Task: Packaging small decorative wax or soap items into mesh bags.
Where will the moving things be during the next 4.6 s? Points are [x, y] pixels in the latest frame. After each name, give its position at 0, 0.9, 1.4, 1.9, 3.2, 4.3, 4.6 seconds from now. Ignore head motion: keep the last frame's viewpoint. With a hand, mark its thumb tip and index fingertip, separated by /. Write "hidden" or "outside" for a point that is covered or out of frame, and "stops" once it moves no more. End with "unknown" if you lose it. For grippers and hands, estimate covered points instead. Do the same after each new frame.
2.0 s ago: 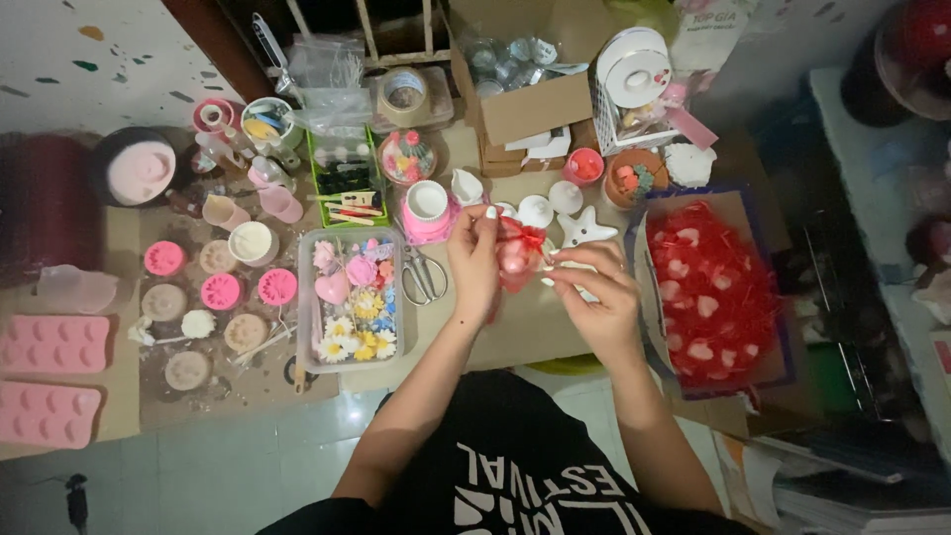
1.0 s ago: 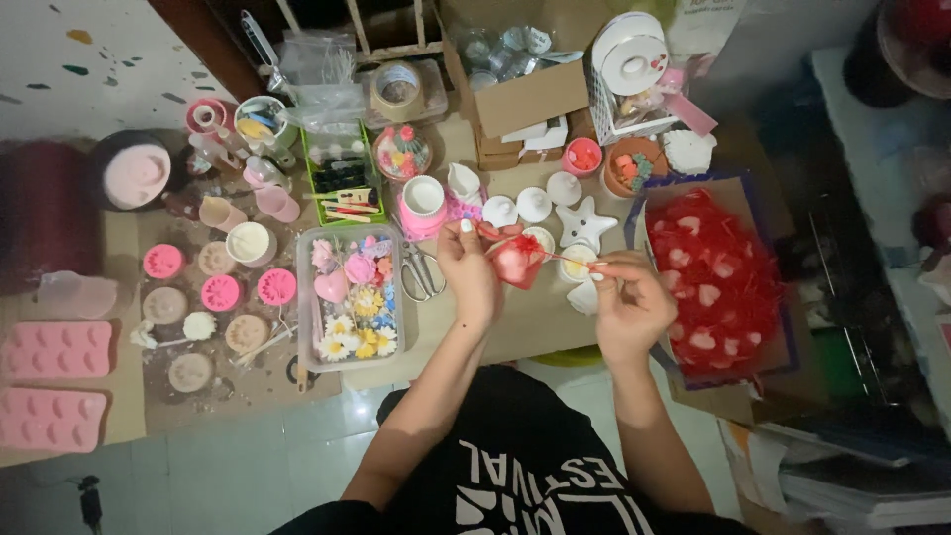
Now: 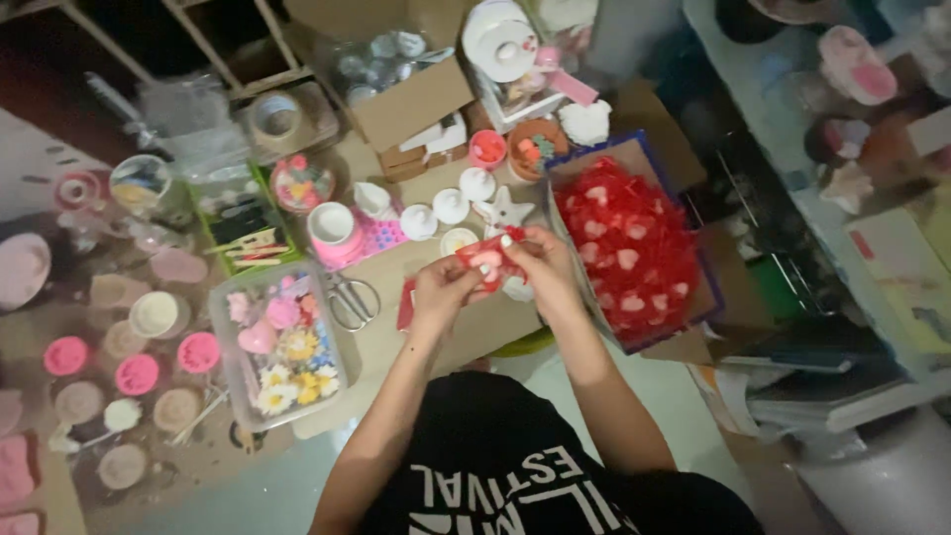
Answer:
plastic packet of red mesh bags: [406, 305] [426, 325] [376, 334] [397, 353] [372, 375] [404, 325] [387, 315]
red mesh drawstring bag: hidden hidden hidden hidden hidden [420, 245] [348, 306]
left hand: [483, 270]/[487, 263] [364, 380]/[366, 378] [397, 356]/[388, 330] [415, 370]/[410, 345] [405, 387]/[399, 366] [426, 338]/[402, 312] [337, 309]/[348, 304]
right hand: [513, 242]/[511, 234] [437, 304]/[439, 289] [441, 311]/[420, 302] [460, 328]/[446, 310] [439, 309]/[418, 311] [438, 243]/[440, 233] [373, 299]/[370, 292]

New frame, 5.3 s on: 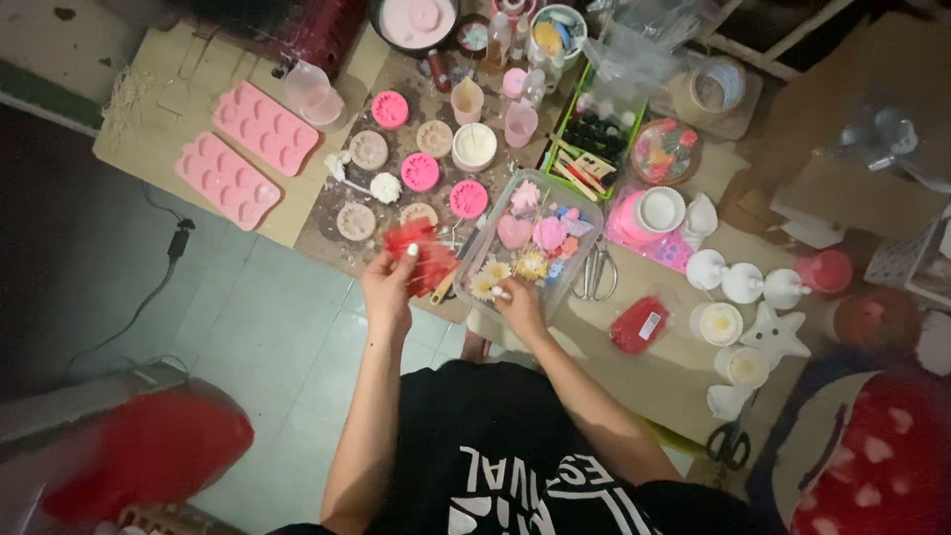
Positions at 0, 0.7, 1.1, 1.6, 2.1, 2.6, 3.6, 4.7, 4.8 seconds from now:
red mesh drawstring bag: [421, 257] [591, 309] [655, 363] [707, 382] [681, 364] [697, 385] [677, 383] [698, 403] [703, 406]
small white wax heart: hidden [631, 288] [656, 337] [683, 389] [672, 355] [672, 363] [673, 379] [694, 395] [700, 397]
left hand: [407, 250]/[411, 249] [585, 311]/[574, 304] [666, 351]/[673, 346] [707, 337]/[727, 339] [664, 306]/[693, 314] [702, 342]/[717, 345] [692, 344]/[701, 344] [725, 365]/[725, 361] [731, 368]/[732, 364]
right hand: [497, 298]/[500, 284] [638, 306]/[653, 279] [694, 352]/[693, 333] [783, 398]/[769, 388] [787, 402]/[770, 400] [742, 360]/[756, 368] [702, 358]/[699, 348] [727, 402]/[736, 389] [737, 395]/[746, 390]

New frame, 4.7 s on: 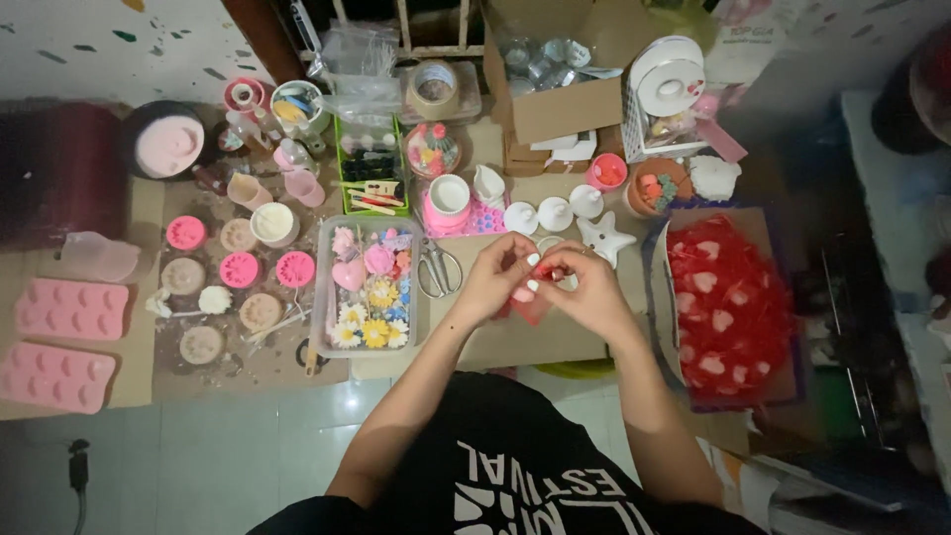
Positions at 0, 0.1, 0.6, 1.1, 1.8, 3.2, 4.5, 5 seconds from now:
plastic packet of red mesh bags: [491, 287] [491, 287] [491, 287] [491, 287] [491, 287] [491, 287] [709, 219] hidden
red mesh drawstring bag: [529, 299] [532, 298] [548, 290] [546, 291] [544, 294] hidden hidden hidden
small white wax heart: [523, 294] [526, 293] [542, 285] [541, 285] [538, 288] hidden hidden hidden
left hand: [533, 259]/[533, 256] [536, 259]/[537, 255] [549, 250]/[548, 247] [550, 251]/[550, 249] [548, 251]/[548, 251] [433, 260]/[432, 258] [683, 481]/[711, 438] unknown
right hand: [541, 284]/[541, 271] [542, 274]/[546, 266] [572, 260]/[572, 248] [570, 266]/[569, 254] [564, 279]/[560, 265] [729, 281]/[782, 284] [709, 232]/[713, 221] [659, 205]/[658, 188]

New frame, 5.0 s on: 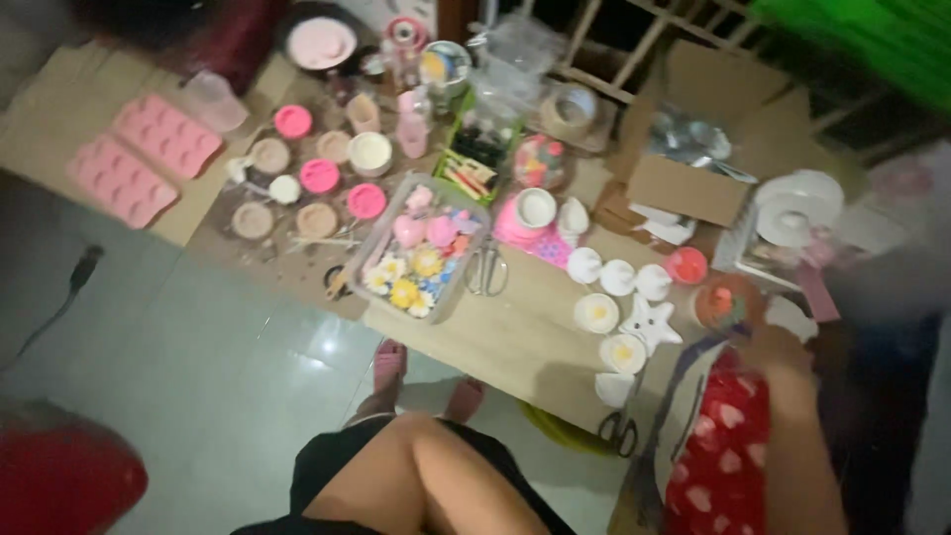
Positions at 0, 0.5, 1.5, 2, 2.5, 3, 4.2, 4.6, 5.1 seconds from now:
small metal melting pot with wooden handle: hidden hidden outside outside [305, 139] [363, 282] [362, 251] stops
white wax daisy with yellow center: [392, 266] [392, 266] [392, 266] [392, 266] [392, 266] [392, 266] [392, 266] [434, 267] [370, 250]
right hand: [721, 342]/[728, 326] [474, 247]/[472, 244] [373, 217]/[377, 218] [387, 304]/[393, 306] [399, 286]/[403, 287] [409, 306]/[413, 303] [426, 283]/[442, 276] [449, 282]/[455, 276] [392, 256]/[387, 265]

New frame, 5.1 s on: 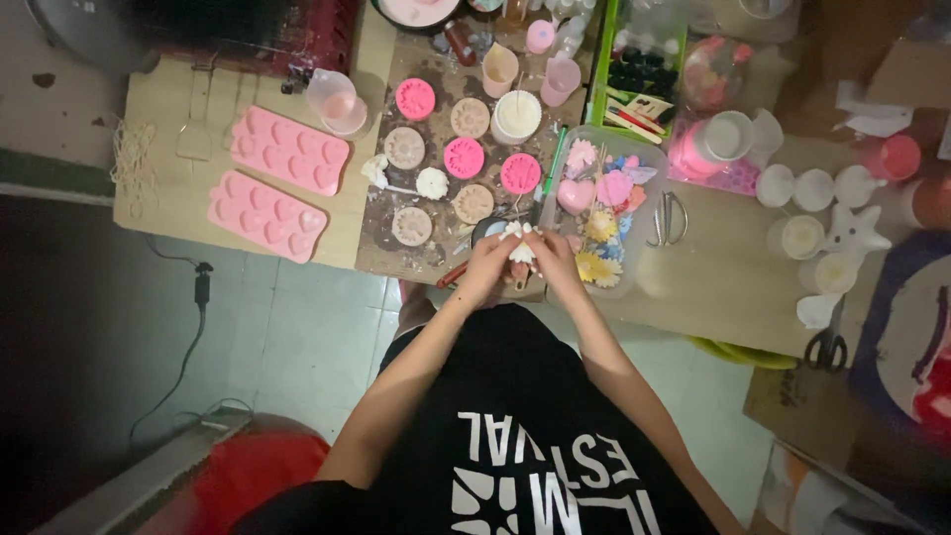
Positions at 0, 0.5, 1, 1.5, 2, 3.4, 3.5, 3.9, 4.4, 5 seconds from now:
white wax daisy with yellow center: [520, 244] [510, 251] [529, 228] [512, 230] [507, 247] [511, 232] [511, 234] [508, 244] [512, 245] [500, 249]
left hand: [515, 235]/[522, 251] [501, 239]/[512, 250] [482, 225]/[496, 249] [484, 233]/[489, 229] [494, 237]/[499, 249] [461, 253]/[452, 232] [469, 250]/[456, 231] [502, 242]/[503, 259] [501, 247]/[509, 256] [488, 244]/[492, 259]
right hand: [530, 232]/[524, 241] [520, 233]/[507, 244] [536, 225]/[535, 240] [515, 240]/[509, 240] [506, 227]/[500, 240] [520, 228]/[518, 239] [521, 229]/[517, 242] [516, 231]/[509, 248] [532, 238]/[517, 249] [500, 258]/[505, 251]

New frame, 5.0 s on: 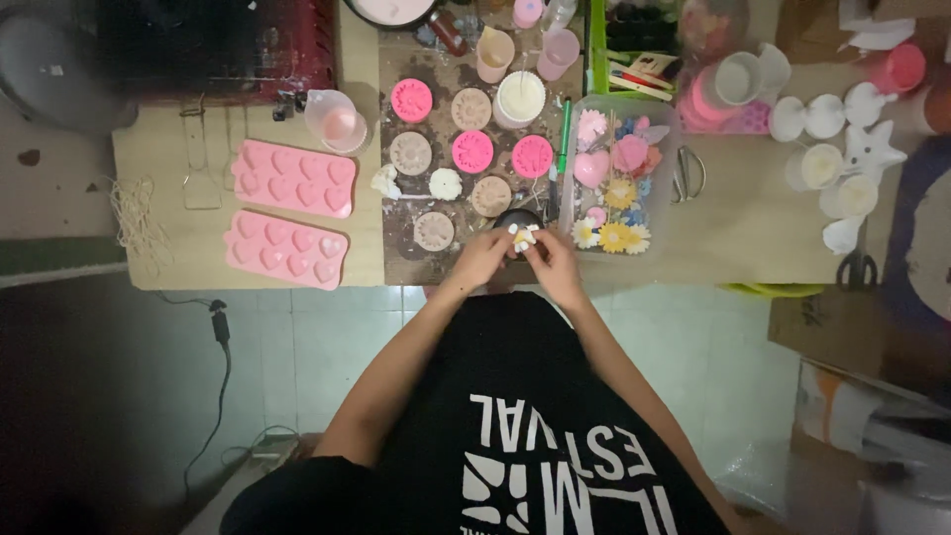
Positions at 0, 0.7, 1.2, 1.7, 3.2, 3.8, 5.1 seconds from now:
white wax daisy with yellow center: [585, 233] [585, 233] [585, 233] [585, 233] [575, 232] [524, 250] [519, 251]
left hand: [511, 233]/[516, 248] [522, 236]/[526, 257] [486, 220]/[490, 244] [447, 137]/[449, 153] [420, 205]/[411, 194] [525, 249]/[528, 258] [515, 263]/[516, 266]
right hand: [527, 245]/[530, 237] [531, 239]/[523, 252] [536, 238]/[532, 250] [548, 256]/[550, 252] [574, 244]/[573, 226] [538, 233]/[534, 243] [521, 245]/[520, 247]

